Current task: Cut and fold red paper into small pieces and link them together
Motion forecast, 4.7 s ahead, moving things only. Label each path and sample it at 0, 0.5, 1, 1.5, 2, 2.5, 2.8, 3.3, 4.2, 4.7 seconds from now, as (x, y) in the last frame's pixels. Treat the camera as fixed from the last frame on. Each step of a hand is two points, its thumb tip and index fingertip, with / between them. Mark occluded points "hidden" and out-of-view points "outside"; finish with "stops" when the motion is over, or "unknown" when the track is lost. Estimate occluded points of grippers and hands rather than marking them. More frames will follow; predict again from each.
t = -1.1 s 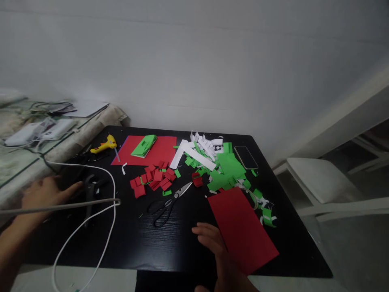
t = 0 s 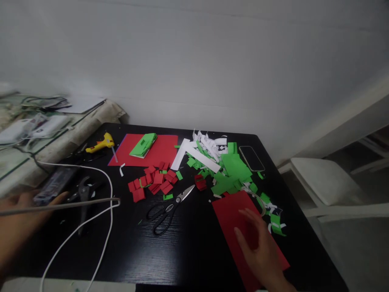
red paper sheet: (248, 235) (248, 235) (248, 235) (248, 235) (251, 236) (223, 230) (224, 227) (257, 226) (206, 262) (198, 268)
right hand: (237, 226)/(243, 209) (236, 224)/(242, 210) (229, 232)/(233, 214) (223, 234)/(227, 210) (246, 224)/(245, 213) (215, 253)/(212, 227) (211, 262)/(209, 224) (254, 226)/(252, 215) (217, 211)/(194, 227) (208, 218)/(193, 223)

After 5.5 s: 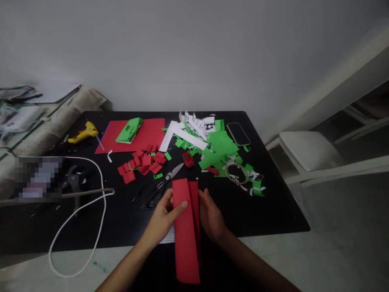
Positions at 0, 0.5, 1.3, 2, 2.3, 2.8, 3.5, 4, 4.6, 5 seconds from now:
red paper sheet: (187, 230) (177, 225) (169, 236) (167, 240) (165, 241) (164, 242) (164, 243) (165, 243) stops
left hand: (188, 201)/(186, 193) (192, 206)/(189, 189) (188, 197)/(183, 202) (186, 206)/(181, 210) (186, 211)/(180, 214) (184, 213)/(179, 215) (186, 206)/(178, 211) (188, 205)/(180, 209) (189, 204)/(181, 202) (188, 205)/(181, 196)
right hand: (203, 188)/(185, 191) (192, 191)/(193, 179) (189, 203)/(190, 192) (189, 215)/(191, 201) (188, 217)/(190, 203) (188, 220)/(189, 206) (189, 216)/(190, 203) (189, 218)/(190, 203) stops

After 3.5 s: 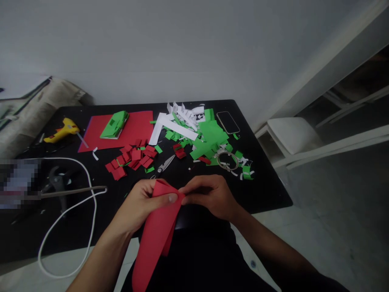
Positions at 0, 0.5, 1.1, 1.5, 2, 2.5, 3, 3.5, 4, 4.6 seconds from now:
red paper sheet: (157, 232) (159, 232) (159, 230) (159, 230) (156, 229) (168, 231) (172, 227) (172, 227) (174, 228) (179, 232)
left hand: (178, 195)/(170, 201) (179, 194)/(171, 199) (180, 193)/(173, 192) (179, 194)/(172, 187) (177, 191)/(169, 183) (171, 185)/(169, 187) (165, 183)/(164, 181) (164, 181)/(161, 189) (164, 183)/(162, 190) (156, 179)/(158, 188)
right hand: (180, 204)/(180, 191) (180, 206)/(180, 191) (180, 206)/(181, 192) (179, 207)/(179, 194) (179, 205)/(178, 184) (178, 189)/(180, 181) (175, 187)/(177, 186) (176, 185)/(174, 186) (178, 185)/(175, 187) (181, 180)/(181, 184)

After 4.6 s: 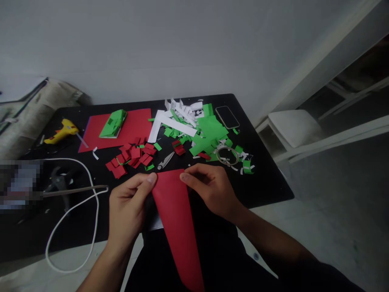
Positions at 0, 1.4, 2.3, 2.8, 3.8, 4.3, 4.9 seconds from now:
red paper sheet: (179, 227) (188, 196) (189, 207) (187, 200) (192, 202) (197, 207) (198, 208)
left hand: (155, 176)/(157, 185) (181, 184)/(181, 195) (165, 190)/(163, 195) (169, 181)/(165, 174) (175, 188)/(171, 174) (168, 189)/(169, 181) (168, 190)/(170, 186)
right hand: (179, 176)/(180, 180) (200, 153)/(201, 158) (189, 194)/(190, 196) (174, 182)/(176, 172) (176, 178)/(180, 168) (174, 186)/(176, 173) (174, 191)/(176, 176)

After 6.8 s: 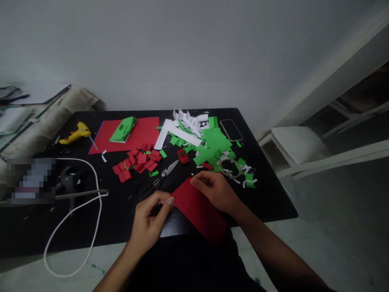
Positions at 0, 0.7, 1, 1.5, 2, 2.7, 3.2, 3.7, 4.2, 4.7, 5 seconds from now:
red paper sheet: (199, 209) (199, 225) (188, 208) (194, 200) stops
left hand: (173, 199)/(174, 206) (177, 202)/(177, 209) (163, 196)/(161, 204) (181, 209)/(184, 195) (185, 213)/(188, 198) stops
right hand: (190, 180)/(191, 186) (179, 207)/(178, 210) (208, 193)/(209, 198) (194, 209)/(186, 196) (196, 211)/(189, 196) (206, 191)/(205, 195) (195, 188)/(197, 193) (215, 183)/(217, 188) (201, 188)/(204, 193) (195, 189)/(197, 193) (208, 185)/(209, 190)

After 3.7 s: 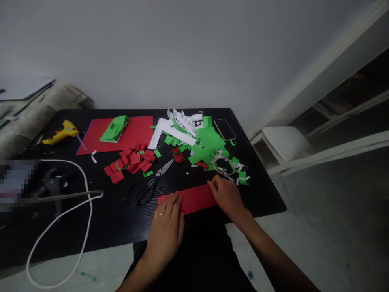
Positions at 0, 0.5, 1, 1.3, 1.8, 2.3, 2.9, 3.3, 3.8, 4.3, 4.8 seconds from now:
left hand: (181, 212)/(183, 197) (179, 211)/(183, 197) (178, 212)/(182, 198) (178, 211)/(182, 197) (178, 211)/(182, 197) (179, 209)/(185, 192) (177, 205)/(183, 191) (160, 213)/(164, 197) (166, 198)/(167, 201) (189, 187)/(185, 191) (178, 190)/(172, 194)
right hand: (209, 181)/(211, 186) (196, 187)/(199, 192) (190, 188)/(192, 193) (203, 184)/(204, 189) (213, 182)/(214, 188) (194, 186)/(196, 192) stops

